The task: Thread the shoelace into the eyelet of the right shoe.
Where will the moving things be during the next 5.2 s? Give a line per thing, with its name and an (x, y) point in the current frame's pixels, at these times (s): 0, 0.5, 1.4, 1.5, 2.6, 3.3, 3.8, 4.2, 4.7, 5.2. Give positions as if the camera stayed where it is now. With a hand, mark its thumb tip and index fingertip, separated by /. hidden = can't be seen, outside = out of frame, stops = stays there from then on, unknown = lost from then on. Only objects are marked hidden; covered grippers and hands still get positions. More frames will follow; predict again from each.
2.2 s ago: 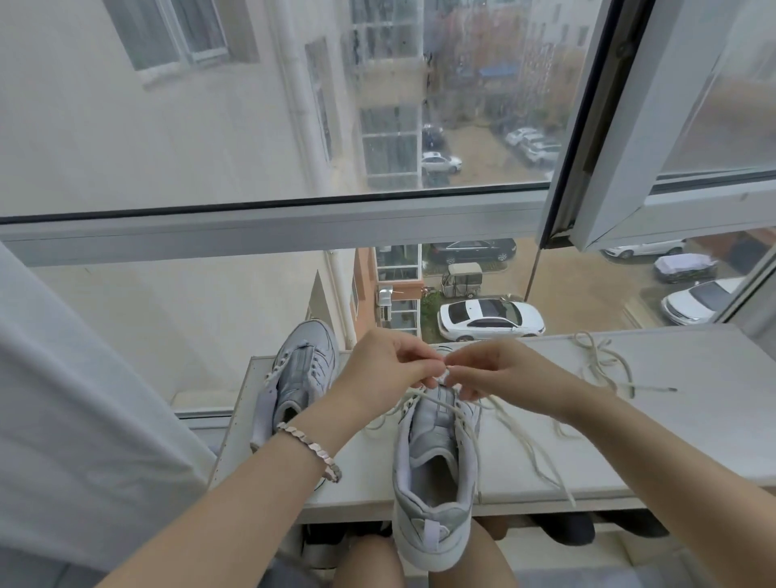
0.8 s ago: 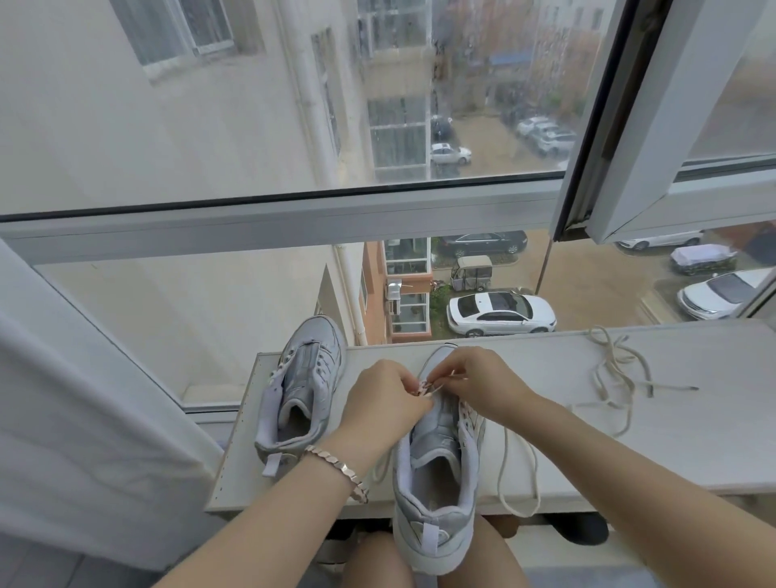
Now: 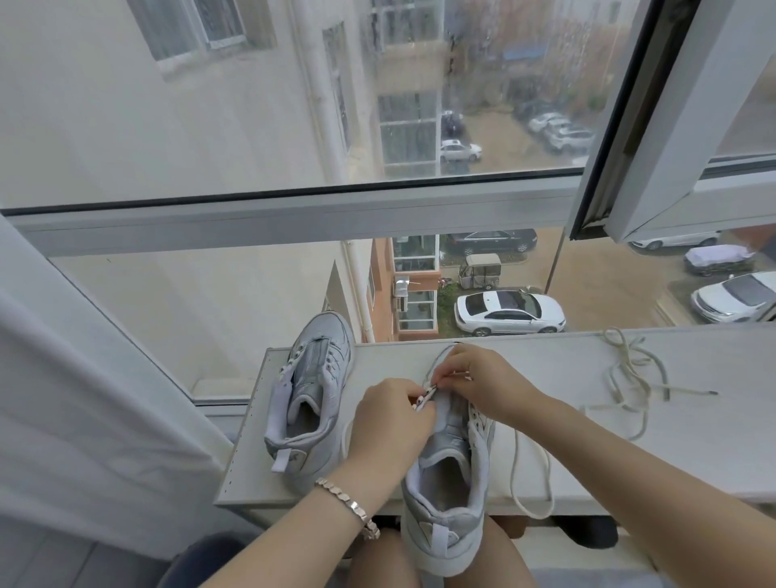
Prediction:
white and grey sneaker: (446, 461) (446, 461) (449, 460) (449, 460) (451, 464) (461, 462) (463, 464) (463, 454) (465, 455) (462, 447)
cream shoelace: (433, 389) (433, 391) (434, 391) (434, 389) (446, 386) (492, 404) (439, 392) (490, 383) (437, 381) (479, 405)
left hand: (433, 398)/(435, 416) (430, 393)/(436, 412) (434, 394)/(439, 414) (434, 395)/(436, 414) (443, 395)/(435, 414) (438, 395)/(437, 409) (441, 405)/(448, 411) (428, 393)/(437, 402) (433, 405)/(447, 394) (425, 405)/(441, 425)
right hand: (438, 377)/(428, 381) (438, 384)/(426, 385) (443, 378)/(427, 382) (439, 379)/(427, 380) (431, 383)/(423, 390) (474, 355)/(476, 367) (431, 389)/(433, 392) (528, 263)/(554, 317) (427, 387)/(439, 392) (486, 351)/(517, 420)

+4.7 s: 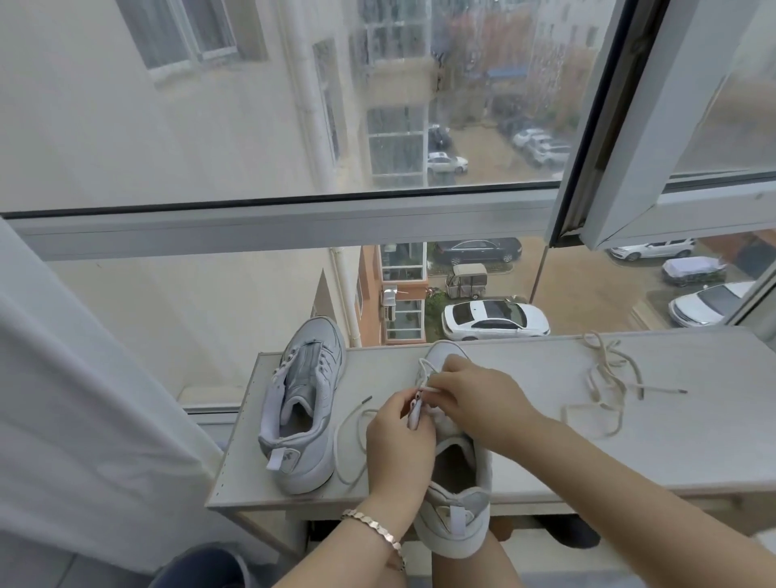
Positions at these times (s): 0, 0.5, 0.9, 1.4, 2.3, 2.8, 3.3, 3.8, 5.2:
cream shoelace: (427, 381) (466, 400) (425, 383) (461, 395) (481, 384) (461, 354) (493, 388) (470, 363) (464, 396)
left hand: (423, 404)/(436, 393) (415, 404)/(431, 422) (420, 401)/(439, 404) (420, 366)/(418, 346) (475, 331)/(491, 324) (411, 324)/(429, 332) (494, 352)/(527, 318) (420, 306)/(430, 315) (468, 412)/(470, 397)
right hand: (417, 386)/(429, 391) (472, 348)/(502, 412) (416, 388)/(423, 395) (461, 365)/(478, 387) (484, 325)/(493, 347) (603, 314)/(623, 340) (507, 343)/(508, 372) (513, 379)/(508, 400) (469, 388)/(471, 390)

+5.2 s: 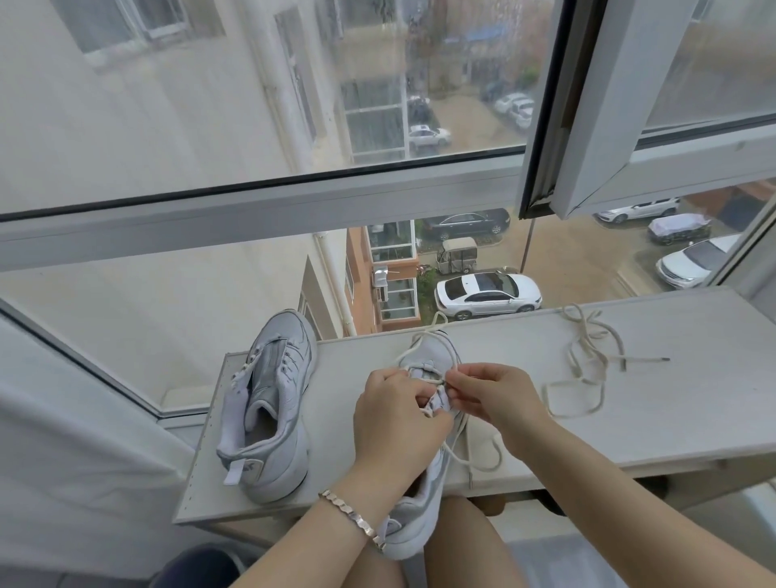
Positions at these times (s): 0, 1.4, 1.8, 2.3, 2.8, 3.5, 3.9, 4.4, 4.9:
cream shoelace: (439, 384) (437, 386) (421, 371) (413, 371) (455, 391) (438, 372) (451, 386) (429, 373) (468, 382)
left hand: (442, 402)/(444, 385) (450, 397)/(447, 393) (436, 401)/(437, 392) (425, 392)/(410, 404) (428, 387)/(417, 405) (434, 384)/(422, 399) (426, 388)/(415, 405) (430, 376)/(419, 395) (419, 369)/(414, 384)
right hand: (442, 376)/(445, 378) (440, 401)/(427, 388) (432, 398)/(428, 399) (437, 378)/(424, 384) (528, 417)/(545, 445) (455, 323)/(452, 334) (509, 352)/(511, 351) (433, 368)/(440, 388) (537, 380)/(573, 399)

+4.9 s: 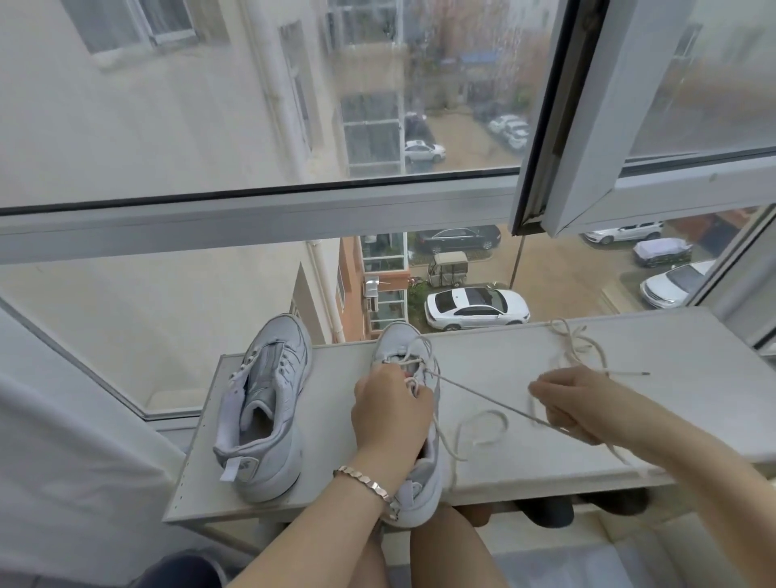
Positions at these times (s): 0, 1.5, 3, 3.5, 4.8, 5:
cream shoelace: (461, 388) (448, 404) (419, 375) (418, 379) (473, 389) (476, 365)
left hand: (414, 375)/(408, 389) (419, 372)/(411, 391) (332, 328)/(335, 334) (262, 315)/(260, 294) (411, 407)/(411, 386) (411, 407)/(414, 388)
right hand: (526, 388)/(559, 405) (461, 400)/(464, 416) (467, 356)/(488, 376) (502, 270)/(505, 318) (489, 316)/(515, 324) (520, 238)/(525, 256)

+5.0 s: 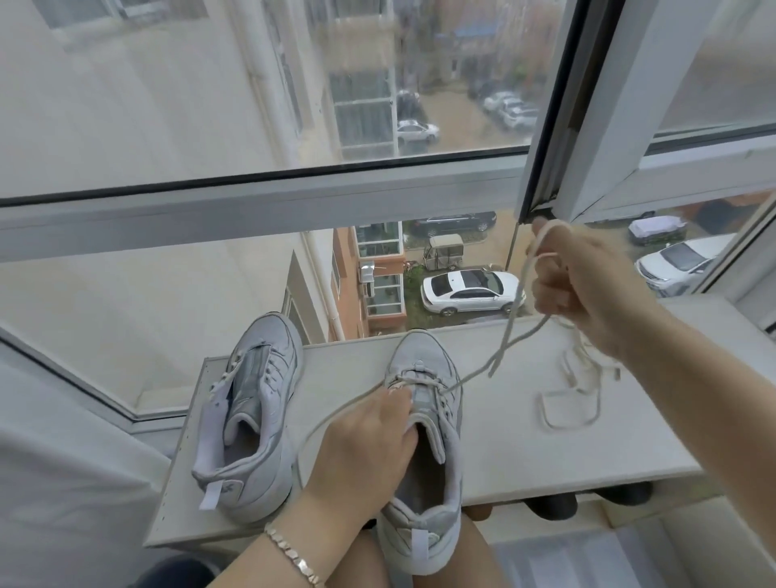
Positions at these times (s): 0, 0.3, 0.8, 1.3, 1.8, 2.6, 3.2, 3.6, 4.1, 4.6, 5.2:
white and grey sneaker: (426, 449) (426, 456) (423, 455) (426, 455) (426, 455) (425, 455) (428, 466) stops
cream shoelace: (480, 371) (474, 325) (517, 419) (451, 390) (444, 396) (422, 396) (409, 405) (410, 348) (360, 406) (376, 414) (380, 375)
left hand: (410, 417)/(412, 396) (409, 436)/(406, 426) (401, 443)/(413, 416) (409, 418)/(414, 402) (398, 443)/(409, 409) (409, 445)/(414, 421) (416, 454)/(418, 434) (426, 431)/(434, 384) (291, 322)/(325, 319) (340, 401)/(346, 390) (352, 315)/(345, 349)
right hand: (529, 228)/(535, 250) (429, 111)/(452, 146) (450, 289)/(481, 330) (464, 382)/(446, 383) (443, 406)/(444, 399) (428, 400)/(421, 398) (417, 412)/(442, 415) (390, 194)/(394, 213) (409, 383)/(399, 357) (426, 396)/(415, 395) (439, 409)/(446, 415)

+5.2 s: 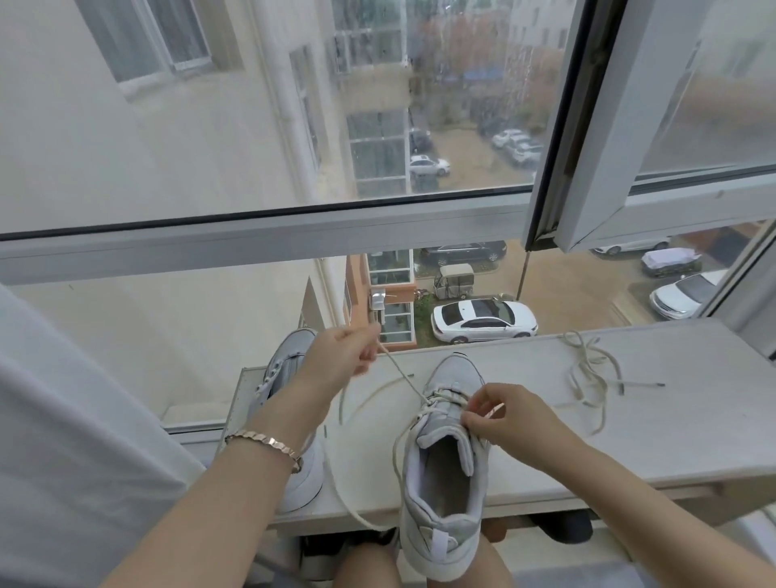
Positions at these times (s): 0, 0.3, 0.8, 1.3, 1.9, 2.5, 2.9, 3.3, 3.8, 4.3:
cream shoelace: (406, 379) (412, 400) (417, 364) (405, 383) (452, 398) (443, 401) (443, 402) (449, 402) (459, 403) (450, 409)
left hand: (382, 326)/(376, 356) (425, 317)/(450, 343) (433, 283)/(466, 268) (396, 298)/(399, 318) (477, 344)/(483, 345) (435, 382)/(441, 385) (441, 385)/(443, 391) (443, 389)/(446, 398) (435, 393)/(451, 394) (477, 435)/(471, 383)
right hand: (457, 413)/(464, 419) (466, 403)/(465, 420) (412, 363)/(404, 351) (450, 323)/(451, 354) (454, 365)/(456, 394) (464, 396)/(459, 404) (462, 397)/(455, 402) (469, 406)/(456, 415) (477, 414)/(463, 415) (465, 407)/(458, 418)

